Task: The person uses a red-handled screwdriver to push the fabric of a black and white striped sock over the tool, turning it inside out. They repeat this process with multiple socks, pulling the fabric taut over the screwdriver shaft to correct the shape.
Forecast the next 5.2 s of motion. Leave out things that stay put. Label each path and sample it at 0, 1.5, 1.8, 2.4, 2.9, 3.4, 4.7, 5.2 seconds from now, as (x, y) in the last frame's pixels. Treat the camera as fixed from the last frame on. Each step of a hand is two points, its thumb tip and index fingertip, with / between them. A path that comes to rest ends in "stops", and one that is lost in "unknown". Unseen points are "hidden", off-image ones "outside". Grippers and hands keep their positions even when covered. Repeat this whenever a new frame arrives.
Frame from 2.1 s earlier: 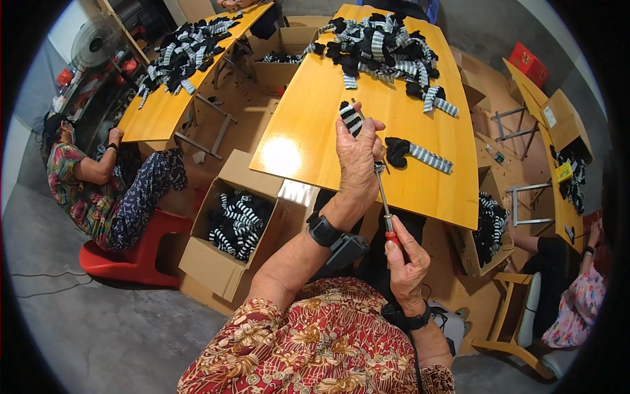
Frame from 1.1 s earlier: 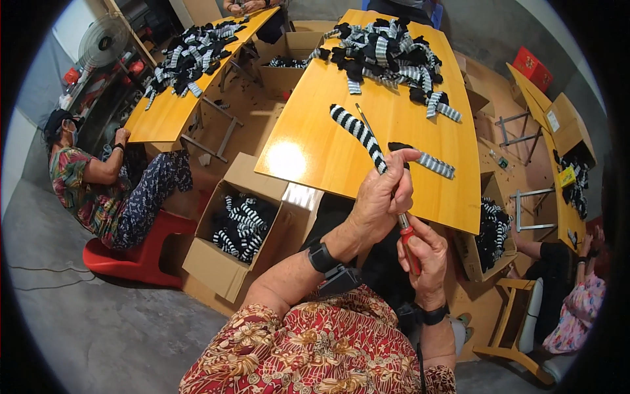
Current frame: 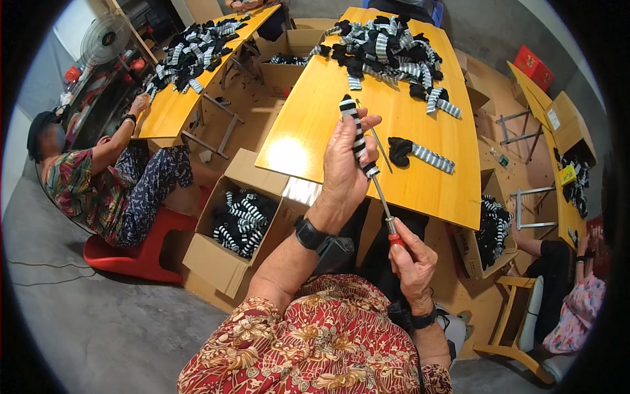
red-handled screwdriver: (390, 221) (389, 208) (389, 210) (391, 207) (394, 195) (383, 212) (375, 208) (374, 194)
black and white striped sock: (358, 137) (359, 121) (358, 121) (368, 137) (383, 139) (358, 151) (354, 127) (345, 139)
left hand: (344, 116)/(365, 112) (352, 119)/(360, 112) (361, 123)/(364, 110) (369, 154)/(364, 127) (385, 163)/(379, 131) (340, 108)/(360, 100) (355, 106)/(355, 97) (326, 109)/(338, 102)
right hand: (397, 248)/(397, 223) (398, 235)/(398, 212) (399, 234)/(398, 211) (401, 229)/(398, 210) (394, 216)/(402, 191) (382, 235)/(388, 205) (370, 220)/(374, 195) (375, 208)/(375, 183)

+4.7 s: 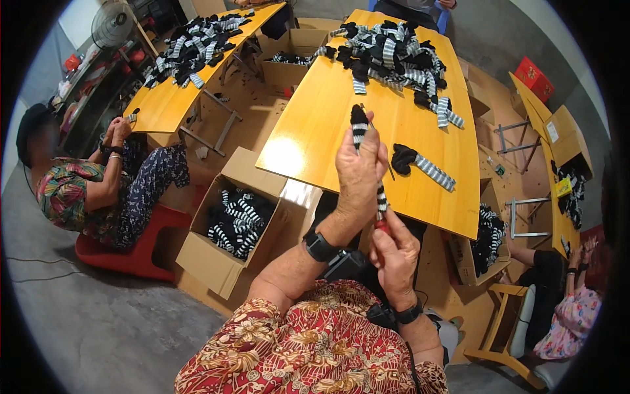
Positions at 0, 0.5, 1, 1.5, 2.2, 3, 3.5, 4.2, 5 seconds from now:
red-handled screwdriver: (381, 224) (380, 210) (378, 222) (382, 227) (389, 228) (391, 215) (393, 215) (389, 216) (384, 221)
black and white striped sock: (364, 143) (355, 155) (347, 149) (356, 154) (362, 161) (354, 156) (360, 158) (350, 144) (354, 142)
left hand: (368, 122)/(367, 111) (337, 123)/(349, 115) (324, 115)/(340, 103) (330, 118)/(354, 97) (354, 114)/(376, 105) (339, 115)/(365, 113) (334, 122)/(364, 110) (359, 125)/(359, 109) (365, 132)/(365, 122)
right hand: (376, 236)/(380, 210) (381, 223)/(383, 200) (382, 249)/(385, 225) (382, 241)/(386, 219) (389, 240)/(392, 214) (397, 239)/(397, 215) (395, 235)/(396, 210) (395, 238)/(395, 214) (389, 243)/(390, 219)

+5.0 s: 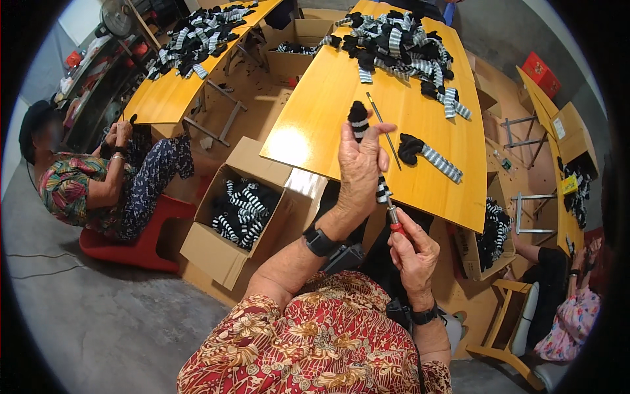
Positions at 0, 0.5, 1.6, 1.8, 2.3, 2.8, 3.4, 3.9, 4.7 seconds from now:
red-handled screwdriver: (393, 214) (404, 218) (407, 219) (404, 222) (405, 218) (403, 221) stops
black and white striped sock: (362, 133) (377, 157) (374, 154) (366, 149) (378, 150) (380, 136) (376, 154) (386, 168) (390, 168)
left hand: (373, 123)/(373, 113) (366, 119)/(383, 107) (355, 109)/(379, 110) (345, 105)/(367, 108) (360, 114)/(389, 110) (393, 126)/(401, 115) (362, 115)/(384, 113) (374, 131)/(378, 128) (385, 150)/(391, 155)
right hand: (397, 237)/(398, 212) (406, 236)/(408, 211) (409, 237)/(413, 215) (409, 243)/(412, 223) (408, 239)/(412, 218) (403, 240)/(409, 219) (403, 237)/(407, 215) (402, 231)/(408, 212) (404, 236)/(410, 214)

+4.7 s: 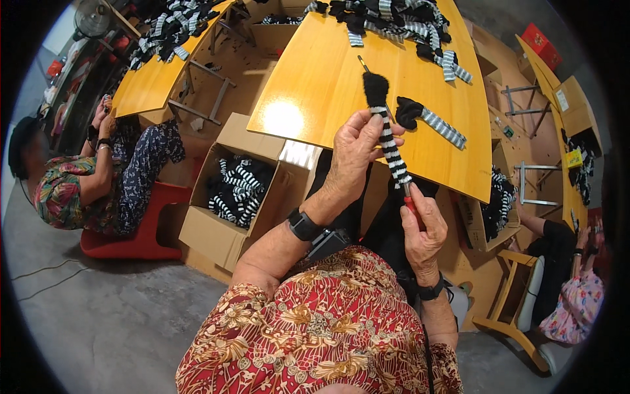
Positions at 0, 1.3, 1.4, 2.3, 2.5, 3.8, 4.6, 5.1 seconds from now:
red-handled screwdriver: (408, 197) (417, 226) (419, 224) (412, 226) (414, 223) (409, 214) (403, 216) (409, 216)
black and white striped sock: (388, 136) (395, 147) (391, 146) (379, 153) (383, 151) (378, 155) (364, 150) (372, 154)
left hand: (380, 117)/(388, 122) (363, 115)/(370, 109) (356, 110)/(363, 102) (362, 116)/(363, 109) (365, 118)/(370, 114) (350, 117)/(345, 114) (342, 115)/(335, 111) (348, 118)/(351, 117)
right hand: (406, 210)/(412, 186) (423, 226)/(417, 199) (424, 223)/(420, 196) (412, 230)/(413, 204) (412, 227)/(412, 200) (413, 221)/(417, 200) (407, 230)/(407, 211) (409, 224)/(413, 200)

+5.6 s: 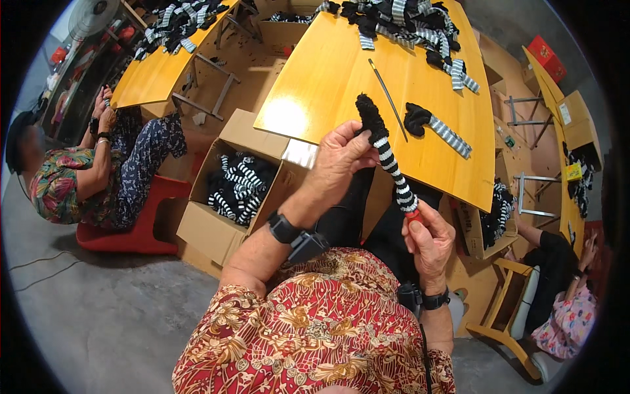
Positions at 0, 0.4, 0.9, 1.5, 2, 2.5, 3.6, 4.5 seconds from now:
red-handled screwdriver: (412, 216) (417, 223) (408, 213) (410, 218) (399, 218) (411, 219) (400, 210) (395, 208)
black and white striped sock: (385, 152) (376, 164) (382, 149) (368, 152) (370, 147) (366, 154) (359, 130) (361, 134)
left hand: (366, 135)/(372, 128) (348, 135)/(354, 126) (362, 126)/(363, 125) (338, 114)/(341, 114) (347, 113)/(348, 115) (337, 113)/(348, 109) (320, 95)/(328, 94) (335, 94)/(347, 91)
right hand: (413, 225)/(415, 200) (415, 232)/(417, 208) (414, 219)/(411, 197) (413, 227)/(409, 202) (405, 224)/(405, 199) (410, 229)/(414, 204) (406, 229)/(406, 205) (398, 221)/(398, 197)

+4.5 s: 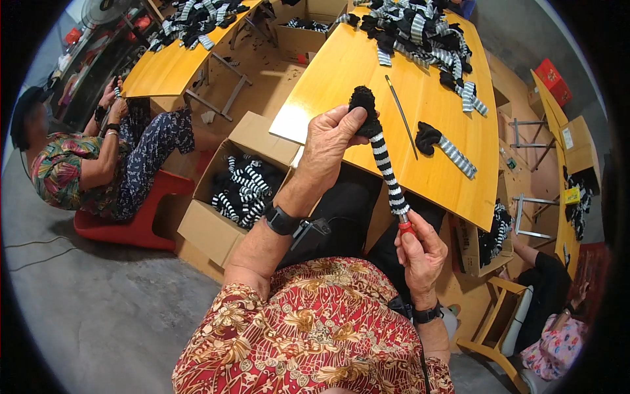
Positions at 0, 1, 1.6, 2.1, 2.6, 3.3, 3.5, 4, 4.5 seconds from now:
red-handled screwdriver: (405, 224) (414, 226) (408, 226) (403, 211) (430, 205) (424, 208) (422, 218) (422, 223) (416, 222)
black and white striped sock: (380, 151) (395, 161) (383, 158) (385, 144) (408, 138) (408, 139) (400, 149) (401, 156) (388, 159)
left hand: (359, 110)/(370, 109) (378, 130)/(383, 128) (359, 109)/(369, 113) (364, 101)/(376, 106) (370, 100)/(375, 100) (379, 111)/(376, 105) (386, 120)/(383, 113) (389, 135)/(393, 132) (379, 130)/(380, 128)
right hand: (406, 236)/(408, 213) (415, 233)/(418, 212) (408, 235)/(412, 212) (404, 218)/(406, 196) (426, 214)/(436, 190) (423, 223)/(426, 202) (420, 231)/(426, 211) (424, 229)/(424, 207) (417, 230)/(416, 210)

